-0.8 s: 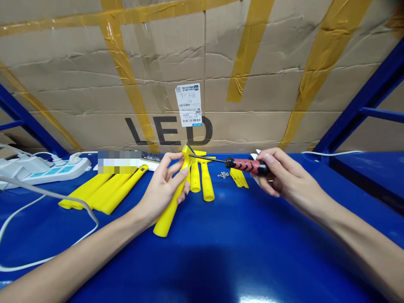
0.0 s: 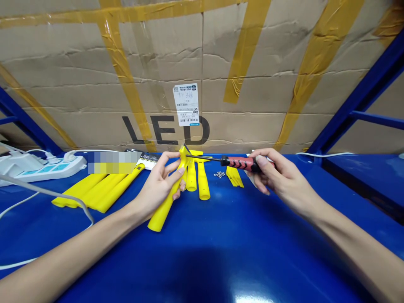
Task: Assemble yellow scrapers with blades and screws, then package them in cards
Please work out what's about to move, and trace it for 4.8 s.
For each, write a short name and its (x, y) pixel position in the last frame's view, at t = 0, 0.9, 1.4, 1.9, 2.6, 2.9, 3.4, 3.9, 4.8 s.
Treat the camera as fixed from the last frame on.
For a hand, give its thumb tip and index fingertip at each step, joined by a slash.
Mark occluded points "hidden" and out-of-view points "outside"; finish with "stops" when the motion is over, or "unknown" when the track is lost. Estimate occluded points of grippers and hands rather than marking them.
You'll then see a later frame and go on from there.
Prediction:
yellow scraper with blade: (170, 190) (171, 189) (169, 187) (167, 185) (173, 188) (172, 188) (178, 195) (190, 189) (227, 191)
red and black screwdriver: (236, 162) (237, 164) (235, 163) (231, 168) (245, 177) (257, 180) (232, 189) (245, 205) (245, 205)
black and white packaging card: hidden hidden hidden hidden (289, 169) (289, 169) (289, 169) (297, 163) (308, 155)
left hand: (191, 168)/(182, 159) (191, 166)/(185, 155) (191, 166)/(184, 153) (190, 163)/(185, 151) (196, 166)/(190, 152) (193, 163)/(187, 150) (203, 171)/(196, 161) (217, 167)/(207, 156) (255, 170)/(243, 158)
right hand: (254, 159)/(250, 158) (254, 156)/(251, 160) (251, 161)/(249, 162) (241, 173)/(232, 167) (246, 169)/(246, 178) (244, 169)/(243, 164) (226, 189)/(221, 185) (257, 161)/(252, 164) (308, 168)/(297, 161)

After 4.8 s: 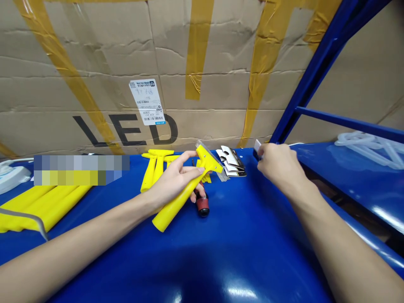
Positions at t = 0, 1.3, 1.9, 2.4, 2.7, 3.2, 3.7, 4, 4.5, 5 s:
yellow scraper with blade: (186, 190) (149, 149) (149, 147) (152, 150) (157, 152) (174, 168) (178, 169) (191, 193) (192, 194) (172, 183)
black and white packaging card: (258, 149) (197, 164) (194, 164) (188, 169) (189, 170) (185, 174) (189, 172) (183, 176) (201, 153) (204, 156)
left hand: (209, 167)/(203, 156) (157, 148)/(155, 141) (155, 143)/(155, 136) (157, 146)/(161, 129) (157, 146)/(162, 128) (172, 155)/(176, 139) (161, 149)/(162, 148) (179, 164)/(179, 161) (167, 148)/(187, 156) (195, 184)/(197, 178)
right hand: (262, 160)/(255, 155) (203, 153)/(210, 165) (200, 156)/(196, 155) (196, 171)/(191, 157) (198, 168)/(194, 165) (191, 177)/(187, 168) (193, 178)/(193, 167) (188, 182)/(183, 167) (201, 158)/(201, 151) (206, 154)/(212, 152)

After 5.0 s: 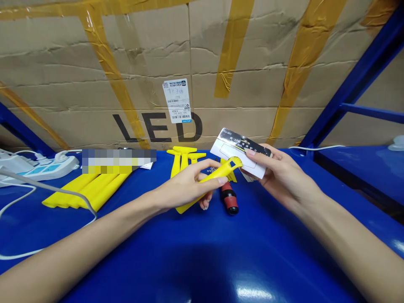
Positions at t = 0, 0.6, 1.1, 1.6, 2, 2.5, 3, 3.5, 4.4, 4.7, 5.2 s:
yellow scraper with blade: (213, 177) (192, 176) (93, 152) (75, 172) (79, 174) (74, 180) stops
black and white packaging card: (241, 153) (222, 155) (146, 130) (119, 153) (116, 157) (106, 156) stops
yellow scraper handle: hidden hidden (157, 170) (157, 170) (157, 170) (157, 170) (170, 173) (167, 170) (160, 155) (186, 159) (192, 162)
left hand: (233, 180)/(229, 174) (209, 181)/(206, 172) (114, 150)/(119, 151) (86, 167)/(90, 169) (93, 171)/(93, 165) (131, 161)/(132, 155) (176, 164)/(173, 165) (176, 167)/(177, 166) (178, 158)/(176, 156) (189, 163)/(196, 150) (197, 170)/(206, 154)
right hand: (242, 151)/(247, 150) (227, 149)/(228, 151) (146, 127)/(149, 133) (120, 145)/(117, 145) (118, 149)/(117, 152) (146, 150)/(143, 153) (217, 154)/(206, 153) (234, 158)/(229, 156) (246, 170)/(241, 167) (250, 169)/(243, 167) (250, 168)/(243, 163)

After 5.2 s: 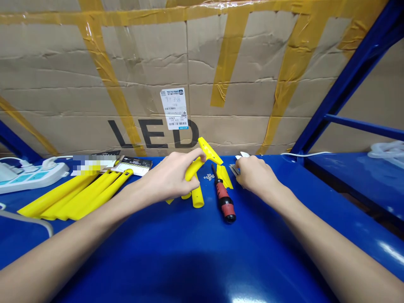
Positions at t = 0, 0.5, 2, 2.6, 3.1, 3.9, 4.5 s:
yellow scraper handle: (191, 171) (187, 169) (182, 175) stops
metal scraper blade: (234, 171) (233, 158) (214, 168) (212, 173) (212, 174) (208, 171) (208, 174)
left hand: (194, 178)/(203, 161) (189, 175)/(198, 159) (196, 180)/(198, 172) (193, 182)/(197, 174) (195, 180)/(197, 175) (194, 179)/(193, 175) (194, 180)/(192, 175)
right hand: (246, 175)/(239, 169) (236, 166)/(232, 161) (211, 172)/(218, 156) (208, 177)/(209, 162) (207, 181)/(210, 163) (219, 160)/(219, 158) (225, 177)/(224, 171)

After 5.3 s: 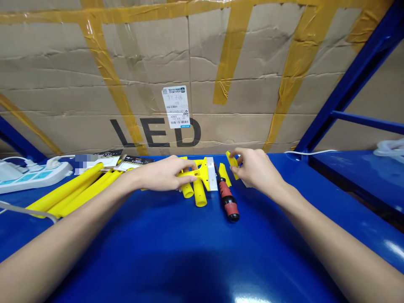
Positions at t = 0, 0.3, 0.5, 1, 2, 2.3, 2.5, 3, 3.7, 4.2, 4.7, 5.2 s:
yellow scraper handle: (184, 176) (184, 176) (184, 176) (184, 176) (183, 175) (183, 174) (183, 175) (182, 174) (165, 174) (168, 176) (173, 180) (172, 180)
metal scraper blade: (212, 174) (211, 173) (211, 173) (211, 174) (216, 176) (214, 177) (212, 178) (211, 179) (195, 174) (196, 178) (201, 188) (203, 194)
yellow clamp plate: (233, 164) (235, 161) (233, 161) (222, 166) (207, 175) (205, 175) (204, 177) (202, 177) (186, 173) (189, 177) (193, 185) (193, 186)
small silver screw: hidden hidden hidden hidden hidden hidden hidden hidden hidden (212, 175) (203, 172) (197, 172)
left hand: (200, 180)/(195, 179) (199, 179)/(195, 178) (200, 179)/(194, 180) (199, 180)/(194, 180) (200, 182)/(197, 180) (205, 179)/(191, 184) (202, 179)/(192, 183) (205, 176)/(192, 182) (189, 178)/(176, 181) (192, 180)/(176, 184) (197, 189)/(180, 191) (199, 182)/(180, 189)
right hand: (233, 167)/(229, 158) (230, 160)/(238, 161) (221, 164)/(237, 163) (220, 164)/(222, 156) (203, 183)/(209, 176) (202, 182)/(204, 174) (204, 177)/(205, 175) (204, 178)/(210, 176) (210, 174)/(206, 176) (211, 173)/(207, 177) (210, 170)/(208, 174) (204, 177)/(202, 185)

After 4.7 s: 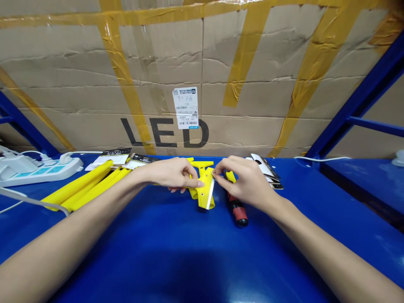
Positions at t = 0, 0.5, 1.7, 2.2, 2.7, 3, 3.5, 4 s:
yellow scraper handle: (182, 181) (181, 180) (177, 178) (179, 179) (177, 182) (176, 181) (174, 179) (173, 180)
metal scraper blade: (210, 190) (212, 196) (206, 182) (208, 183) hidden hidden hidden hidden
yellow clamp plate: (205, 188) (205, 189) (201, 180) (203, 181) (203, 179) (203, 175) (201, 172) (202, 171)
small silver screw: (213, 174) (206, 174) (202, 170) (204, 172) (204, 169) hidden hidden hidden
small silver screw: hidden hidden hidden (217, 182) (202, 185) (202, 181) (201, 177) (202, 175)
left hand: (206, 191)/(189, 192) (209, 184)/(188, 190) (201, 181)/(184, 186) (205, 183)/(186, 188) (205, 181)/(187, 187) (203, 176)/(187, 185) (203, 173)/(187, 182) (205, 171)/(192, 179)
right hand: (219, 172)/(218, 177) (214, 179)/(210, 187) (221, 183)/(214, 184) (221, 183)/(219, 181) (213, 183)/(210, 193) (215, 189)/(212, 195) (216, 190)/(211, 195) (212, 183)/(210, 191)

